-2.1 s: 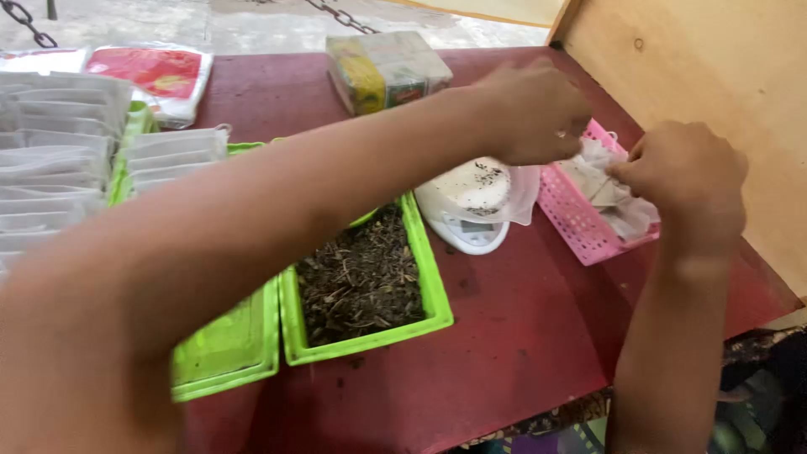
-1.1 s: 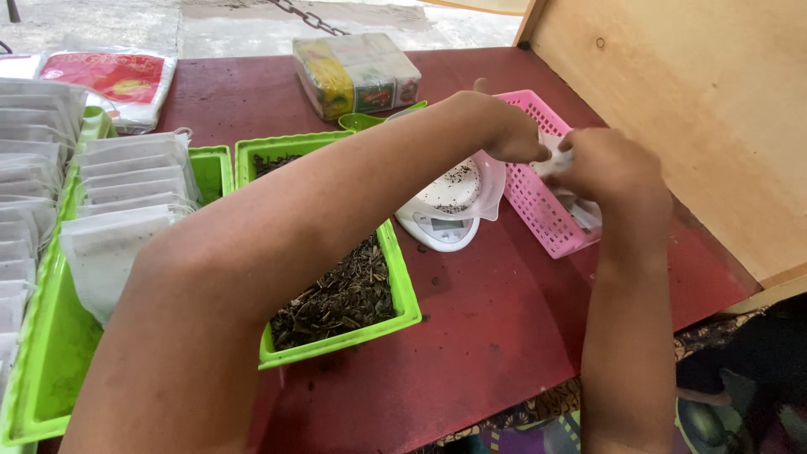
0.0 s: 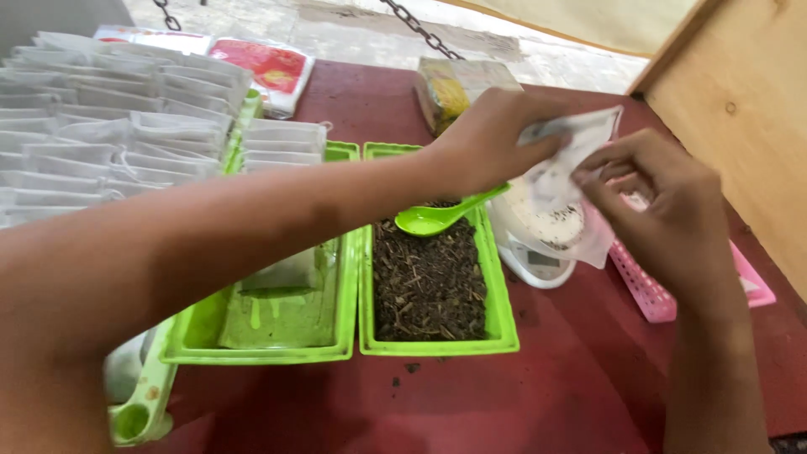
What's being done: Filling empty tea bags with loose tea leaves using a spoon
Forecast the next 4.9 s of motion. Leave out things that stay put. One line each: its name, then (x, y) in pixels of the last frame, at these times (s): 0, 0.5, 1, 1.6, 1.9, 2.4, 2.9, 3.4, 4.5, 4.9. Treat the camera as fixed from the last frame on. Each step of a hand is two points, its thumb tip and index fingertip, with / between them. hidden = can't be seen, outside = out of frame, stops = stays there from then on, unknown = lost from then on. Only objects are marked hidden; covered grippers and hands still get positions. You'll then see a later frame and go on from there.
white drawstring tea bag: (570, 151) (408, 183) (430, 204) (455, 176) (445, 158) (434, 152) (444, 198) (450, 205) (420, 173) (430, 163)
left hand: (571, 134)/(587, 113) (416, 194)/(402, 176) (423, 191)/(434, 174) (429, 202)/(427, 143) (428, 135)/(410, 63) (432, 120)/(407, 115) (447, 187)/(464, 128) (443, 218)/(405, 201) (407, 140)/(394, 138) (406, 170)/(403, 96)
right hand: (577, 182)/(586, 162) (437, 221)/(431, 181) (468, 200)/(459, 203) (487, 199)/(498, 185) (471, 221)/(473, 207) (486, 197)/(505, 180) (475, 216)/(505, 199) (481, 210)/(487, 206) (458, 234)/(507, 166) (471, 210)/(476, 203)

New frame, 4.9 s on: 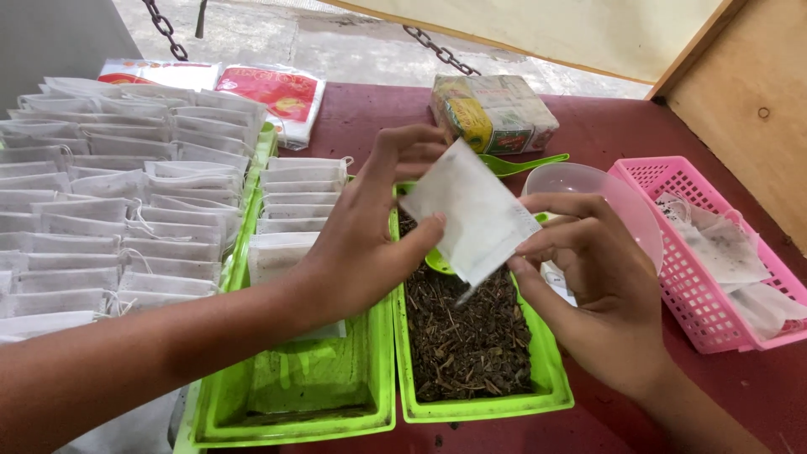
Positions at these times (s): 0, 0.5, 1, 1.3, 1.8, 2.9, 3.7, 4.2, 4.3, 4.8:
white drawstring tea bag: (469, 212) (476, 288) (463, 241) (475, 239) (467, 250) (470, 254) (456, 258) (449, 255) (452, 261) (460, 251)
green plastic spoon: (444, 261) (444, 261) (444, 261) (444, 261) (444, 261) (444, 261) (444, 261) (506, 236) (500, 222) (488, 210)
left hand: (442, 219)/(437, 141) (446, 304)/(465, 284) (456, 249)/(453, 258) (465, 255)/(498, 240) (482, 285)/(452, 268) (468, 309)/(490, 210) (455, 295)/(478, 214) (452, 284)/(468, 206) (453, 282)/(468, 214) (463, 274)/(478, 204)
right hand: (516, 259)/(523, 255) (526, 265)/(513, 254) (522, 250)/(534, 248) (488, 297)/(518, 262) (479, 291)/(508, 272) (494, 271)/(483, 270) (509, 253)/(495, 234) (514, 248)/(518, 236) (518, 237)/(528, 223) (520, 240)/(498, 209)

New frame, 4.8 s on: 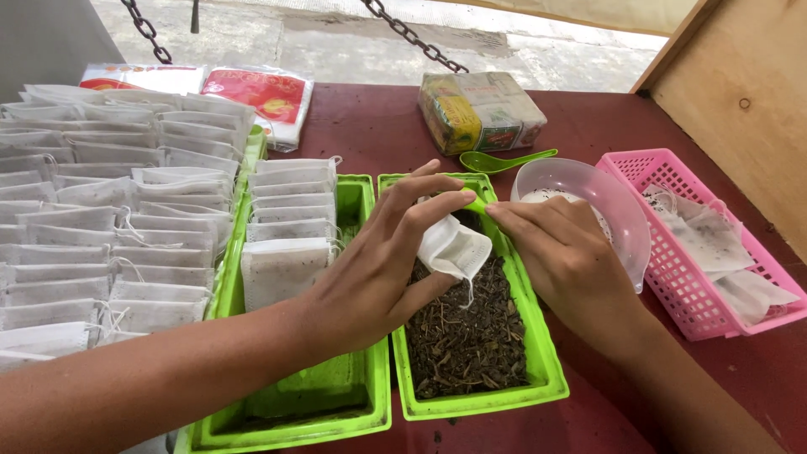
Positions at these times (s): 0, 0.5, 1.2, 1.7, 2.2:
white drawstring tea bag: (453, 247) (441, 235) (445, 238) (447, 244) (453, 253)
green plastic spoon: (479, 206) (484, 224) (515, 239) (526, 242) (553, 242)
left hand: (457, 269)/(469, 200) (431, 262)/(456, 178) (436, 267)/(462, 178) (440, 271)/(465, 186) (452, 291)/(478, 197)
right hand: (512, 235)/(489, 205) (509, 237)/(500, 223) (541, 211)/(529, 227) (569, 196)/(555, 225) (601, 183)/(587, 218)

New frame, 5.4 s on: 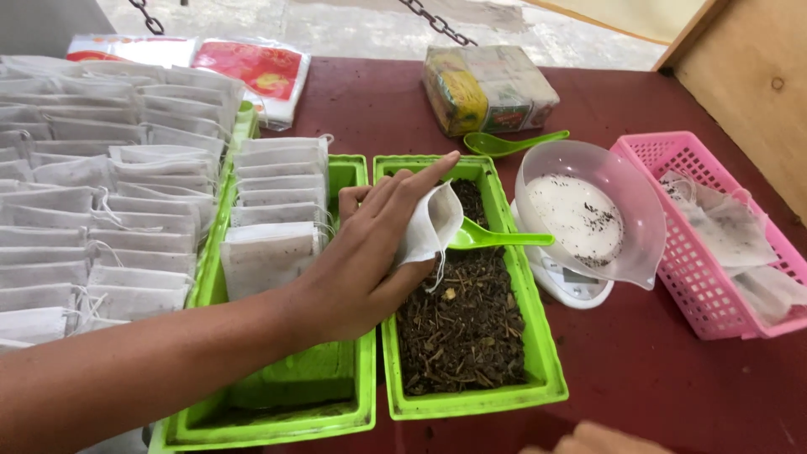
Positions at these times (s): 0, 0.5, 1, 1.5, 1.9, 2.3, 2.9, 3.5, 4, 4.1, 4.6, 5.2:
white drawstring tea bag: (430, 224) (426, 234) (497, 236) (496, 213) (505, 207) (502, 205) (641, 143) (582, 199) (567, 204) stops
left hand: (428, 262)/(454, 163) (427, 236)/(474, 157) (469, 273)/(481, 231) (470, 270)/(461, 227) (468, 259)/(455, 269) (480, 245)/(472, 220) (603, 177)/(599, 166) (573, 199)/(553, 174) (578, 132)/(572, 123) (574, 130)/(572, 125) (575, 144)/(578, 129) (572, 161)/(571, 136)

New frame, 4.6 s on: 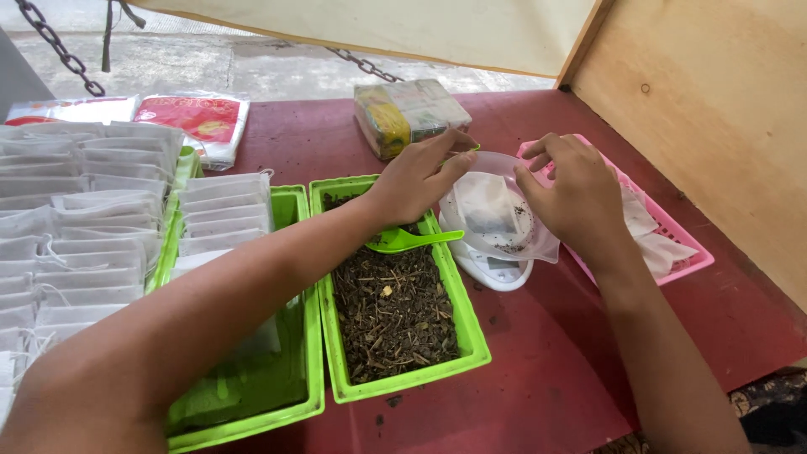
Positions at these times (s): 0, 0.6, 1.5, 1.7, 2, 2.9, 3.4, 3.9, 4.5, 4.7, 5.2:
white drawstring tea bag: (485, 206) (485, 206) (485, 206) (485, 206) (485, 206) (485, 206) (492, 198) (502, 160) (297, 311) (245, 333) (202, 354)
left hand: (474, 154)/(478, 143) (476, 168)/(475, 149) (471, 152)/(477, 158) (472, 150)/(482, 156) (472, 149)/(480, 157) (467, 147)/(470, 159) (474, 154)/(469, 147) (475, 157)/(483, 142) (253, 311)/(271, 298) (199, 340)/(213, 339) (149, 351)/(158, 351)
right hand: (517, 169)/(526, 160) (513, 173)/(518, 174) (510, 183)/(502, 177) (501, 189)/(502, 178) (496, 191)/(497, 180) (492, 190)/(494, 178) (509, 177)/(500, 160) (507, 152)/(535, 100) (344, 300)/(311, 244) (283, 317)/(247, 276) (234, 337)/(197, 294)

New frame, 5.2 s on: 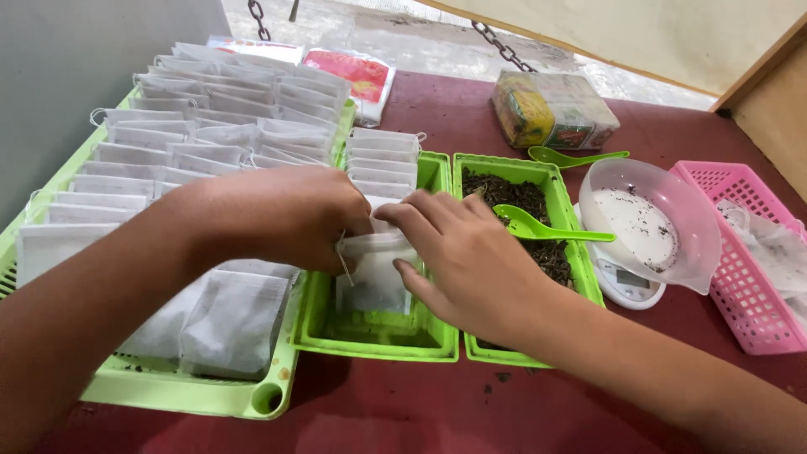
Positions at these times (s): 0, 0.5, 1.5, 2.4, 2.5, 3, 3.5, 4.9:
white drawstring tea bag: (376, 270) (373, 267) (417, 255) stops
white drawstring tea bag: hidden hidden hidden outside outside (748, 170) (571, 189) (559, 208)
left hand: (325, 257)/(329, 259) (327, 254)/(328, 253) (562, 223)/(590, 168) outside (805, 201)/outside (729, 161)/(719, 163) (584, 196)/(547, 185) (571, 201)/(537, 227)
right hand: (398, 264)/(384, 218) (377, 363)/(371, 319) outside outside outside (802, 166)/outside (639, 211)/(692, 179) (617, 243)/(603, 241)

